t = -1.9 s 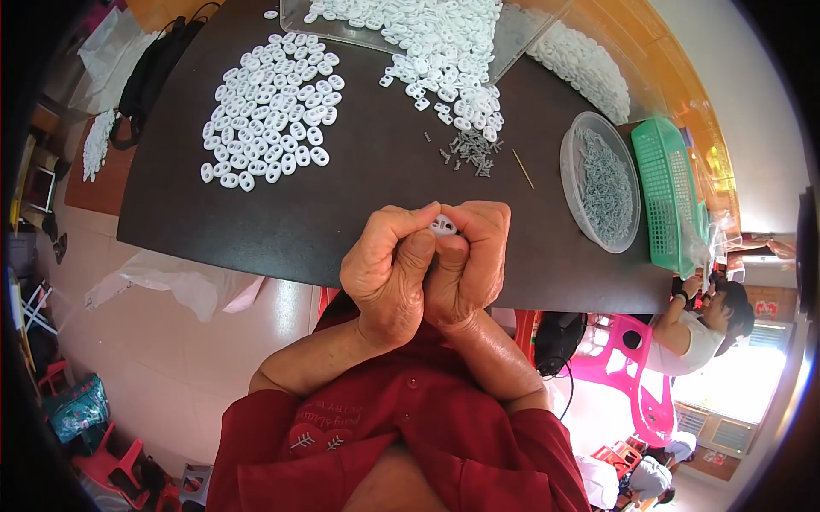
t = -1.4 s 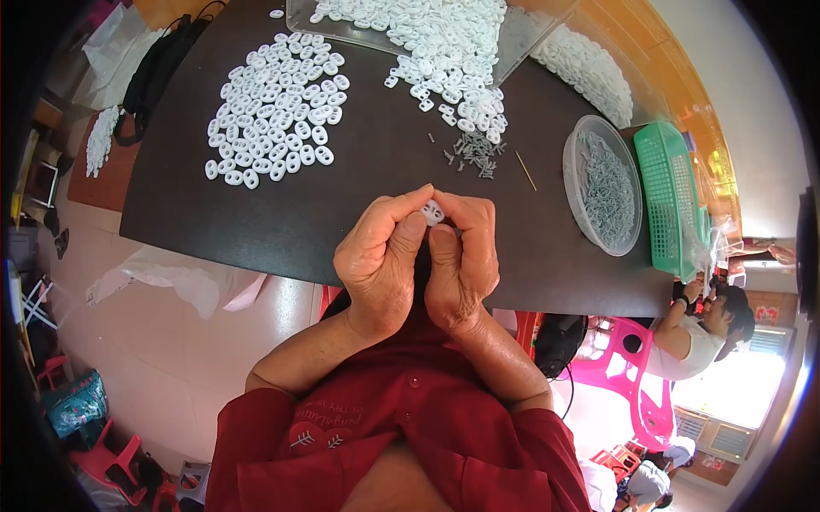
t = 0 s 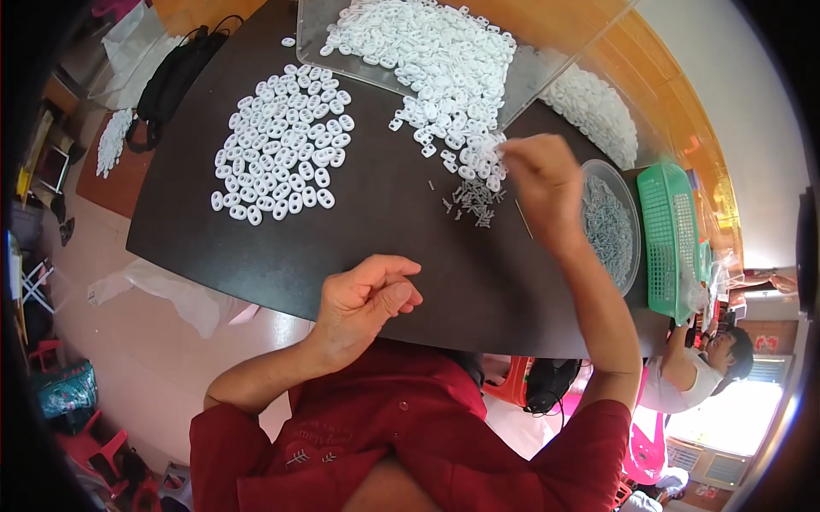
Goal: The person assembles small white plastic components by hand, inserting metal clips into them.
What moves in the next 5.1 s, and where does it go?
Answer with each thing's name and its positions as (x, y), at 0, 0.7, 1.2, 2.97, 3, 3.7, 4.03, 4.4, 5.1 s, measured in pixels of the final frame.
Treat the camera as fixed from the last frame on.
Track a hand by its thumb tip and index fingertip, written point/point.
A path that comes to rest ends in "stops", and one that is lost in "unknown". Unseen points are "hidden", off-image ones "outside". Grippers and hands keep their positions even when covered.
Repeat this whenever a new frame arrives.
small white plastic insert: hidden hidden hidden (428, 186) (429, 186) (439, 184) (443, 179) stops
small metal spring: hidden hidden hidden (449, 197) (450, 197) (449, 190) (452, 186) stops
left hand: (405, 287)/(415, 266) (398, 262)/(405, 250) (435, 247)/(426, 260) (434, 198)/(440, 192) (434, 197)/(443, 191) (436, 191)/(447, 184) (438, 186)/(447, 182) stops
right hand: (508, 157)/(507, 147) (453, 214)/(458, 216) (445, 259)/(450, 255) (461, 206)/(462, 199) (462, 206)/(462, 200) (460, 198)/(463, 191) (461, 194)/(463, 187) stops

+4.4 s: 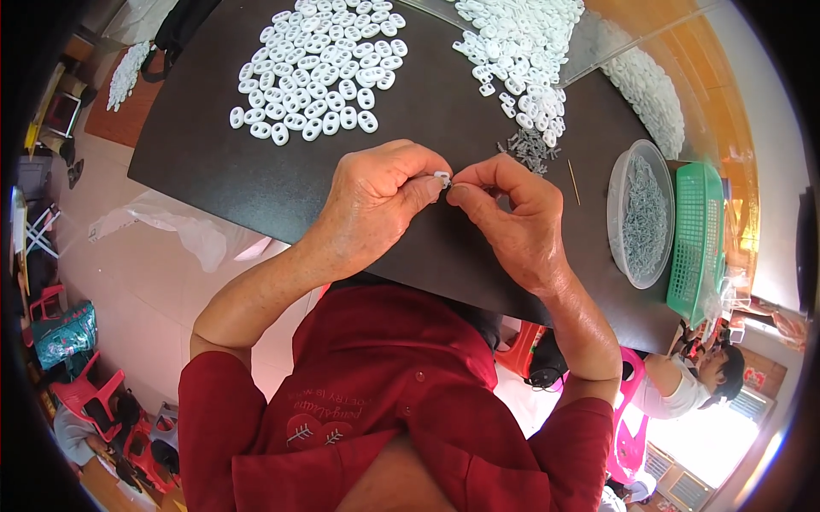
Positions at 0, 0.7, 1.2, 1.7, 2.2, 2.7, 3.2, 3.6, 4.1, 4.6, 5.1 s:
small white plastic insert: (442, 178) (445, 176) (446, 177) (453, 167) (447, 159) (439, 162) (439, 164) (440, 166) (427, 153) (430, 150) (446, 157)
small metal spring: (451, 184) (454, 181) (454, 179) (453, 173) (453, 167) (453, 161) (452, 164) (454, 167) (441, 155) (445, 151) (459, 157)
white oval two-hole shell: hidden hidden hidden hidden hidden hidden (445, 68) (446, 68) (457, 104) (457, 147) (487, 160)
left hand: (439, 183)/(442, 179) (441, 182)/(445, 180) (442, 181)/(449, 172) (459, 172)/(464, 166) (452, 163)/(458, 163) (438, 163)/(446, 162) (439, 166)/(446, 164) (439, 168)/(449, 164) (428, 156)/(438, 153) (429, 150)/(444, 145) (440, 153)/(452, 150)
right hand: (458, 192)/(461, 185) (463, 190)/(462, 184) (461, 186)/(460, 183) (473, 165)/(469, 164) (471, 154)/(468, 158) (513, 54)/(498, 36) (509, 74)/(499, 60) (460, 67)/(450, 54) (468, 110)/(476, 101) (468, 162)/(475, 151) (493, 163)/(490, 149)

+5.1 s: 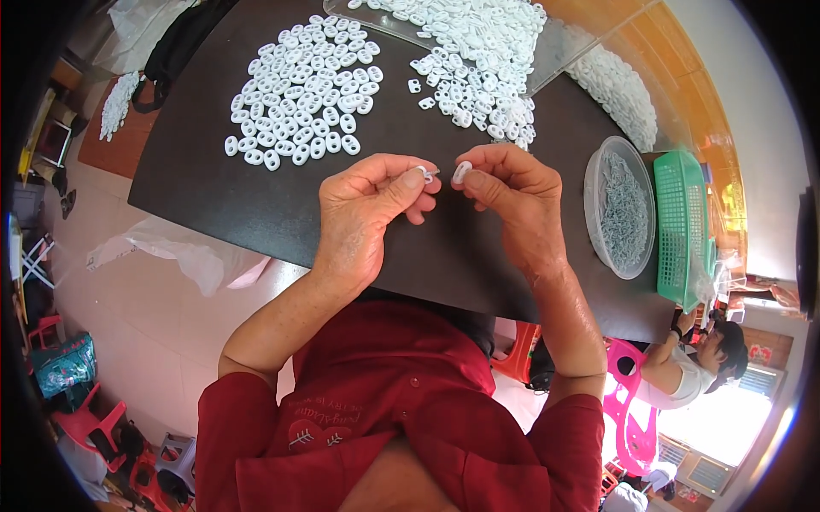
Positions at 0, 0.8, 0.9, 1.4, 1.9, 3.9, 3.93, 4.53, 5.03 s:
small white plastic insert: (423, 174) (433, 191) (434, 191) (432, 195) (428, 194) (432, 190) (431, 190) (438, 190) (449, 196)
small metal spring: (434, 173) (444, 187) (445, 187) (441, 190) (437, 189) hidden hidden hidden hidden
white oval two-hole shell: (461, 173) (456, 178) (457, 178) (450, 179) (445, 179) (438, 180) (438, 180) (441, 177) (450, 184)
left hand: (416, 171)/(428, 167) (432, 194)/(437, 172) (434, 195)/(438, 172) (433, 200)/(436, 173) (429, 199)/(429, 172) (430, 190)/(436, 163) (429, 190)/(435, 163) (427, 185)/(434, 163) (437, 189)/(444, 165)
right hand: (467, 175)/(464, 163) (468, 175)/(457, 165) (470, 174)/(458, 165) (463, 177)/(453, 166) (457, 178)/(448, 167) (445, 201)/(444, 167) (444, 200)/(443, 167) (444, 200)/(450, 167) (445, 205)/(459, 173)

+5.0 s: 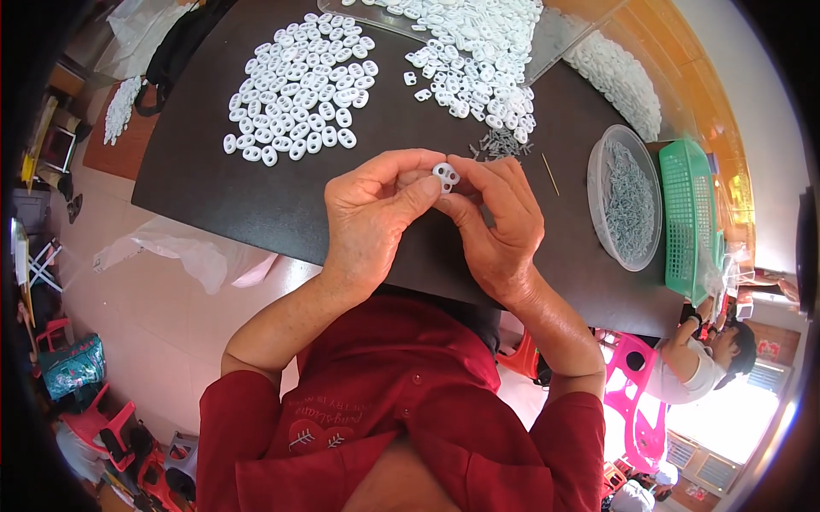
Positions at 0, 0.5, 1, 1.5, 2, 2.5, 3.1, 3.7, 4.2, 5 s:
white oval two-hole shell: (446, 174) (440, 179) (432, 182) (432, 181) (436, 194) (430, 197) (439, 195) hidden hidden hidden
small white plastic insert: (410, 78) (410, 78) (410, 78) (410, 78) (410, 78) (410, 78) (410, 78) (410, 78) (410, 78) (434, 145)
left hand: (431, 178)/(439, 154) (426, 191)/(434, 162) (422, 187)/(427, 166) (419, 189)/(425, 164) (419, 199)/(431, 177) (419, 201)/(428, 182) (424, 188)/(433, 180) (440, 209)/(448, 181) (390, 82)/(399, 78) (420, 143)/(420, 142)
right hand: (442, 196)/(454, 162) (438, 200)/(447, 162) (432, 195)/(442, 165) (432, 197)/(441, 165) (432, 202)/(442, 179) (429, 202)/(439, 181) (439, 200)/(445, 186) (649, 87)/(650, 80) (569, 100)/(568, 88) (453, 161)/(447, 148)

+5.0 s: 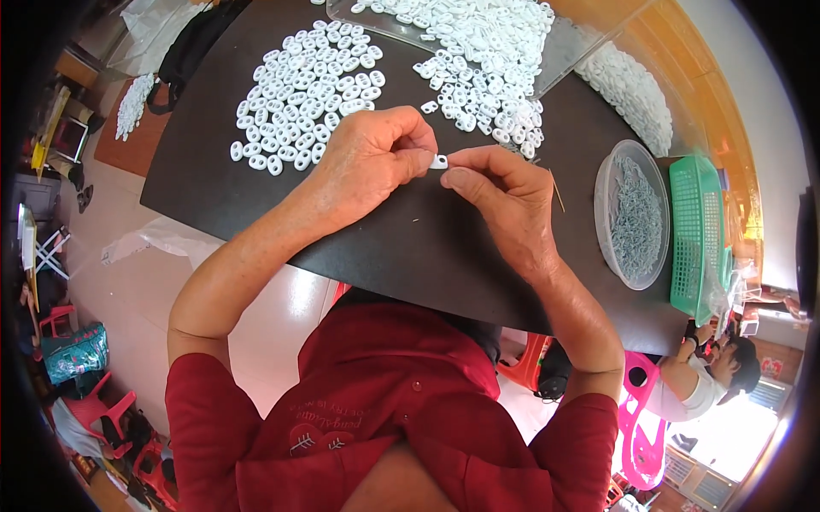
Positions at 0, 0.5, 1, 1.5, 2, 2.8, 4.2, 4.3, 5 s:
small white plastic insert: (438, 161) (430, 197) (425, 209) (399, 193) (360, 183) (399, 182) (423, 196) (424, 196) (415, 188)
small metal spring: hidden hidden hidden (414, 160) (396, 164) (415, 184) (429, 195) (429, 195) hidden
left hand: (424, 158)/(424, 157) (427, 193)/(424, 192) (427, 213)/(427, 207) (402, 196)/(403, 190) (365, 184)/(367, 176) (407, 182)/(411, 179) (424, 198)/(427, 190) (423, 197)/(426, 190) (418, 192)/(421, 183)
right hand: (457, 177)/(452, 164) (445, 199)/(446, 190) (503, 174)/(502, 164) (489, 171)/(484, 161) (418, 158)/(411, 153) (431, 190)/(435, 185) (440, 200)/(450, 182) (439, 200)/(449, 182) (435, 191)/(435, 178)

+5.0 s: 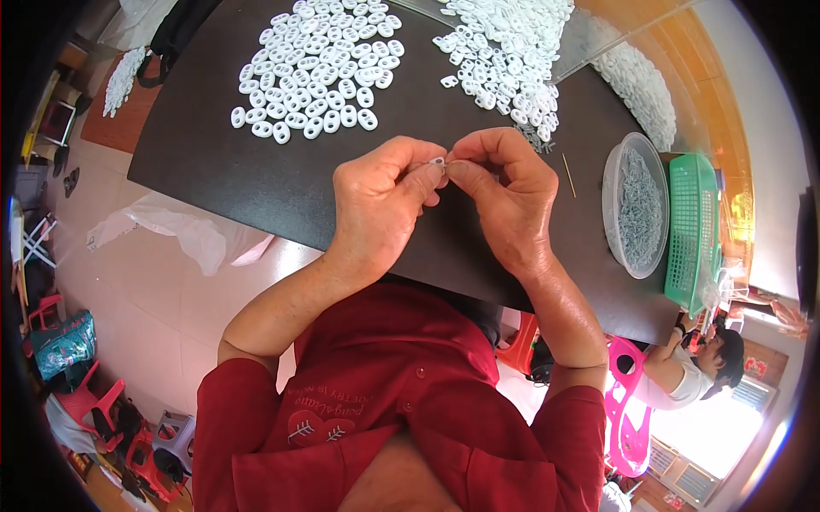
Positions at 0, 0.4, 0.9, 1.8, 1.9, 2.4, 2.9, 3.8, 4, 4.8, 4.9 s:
small white plastic insert: (438, 163) (438, 160) (430, 160) (426, 155) (425, 154) (432, 143) (437, 153) (437, 160) (437, 163) stops
white oval two-hole shell: hidden hidden hidden (485, 108) (482, 111) (454, 139) (459, 149) (467, 148) (466, 147) (453, 151) (453, 151)
left hand: (438, 167)/(441, 158) (437, 164)/(443, 154) (429, 162)/(438, 153) (422, 155)/(431, 147) (422, 155)/(430, 144) (431, 144)/(440, 135) (438, 152)/(445, 147) (434, 157)/(441, 149) (435, 165)/(440, 154) stops
right hand: (455, 168)/(457, 153) (455, 166)/(452, 157) (454, 161)/(450, 158) (496, 112)/(495, 98) (493, 115)/(490, 99) (463, 147)/(457, 121) (469, 151)/(466, 127) (481, 145)/(469, 128) (478, 142)/(465, 131) (464, 148)/(455, 135) (464, 149)/(456, 137)

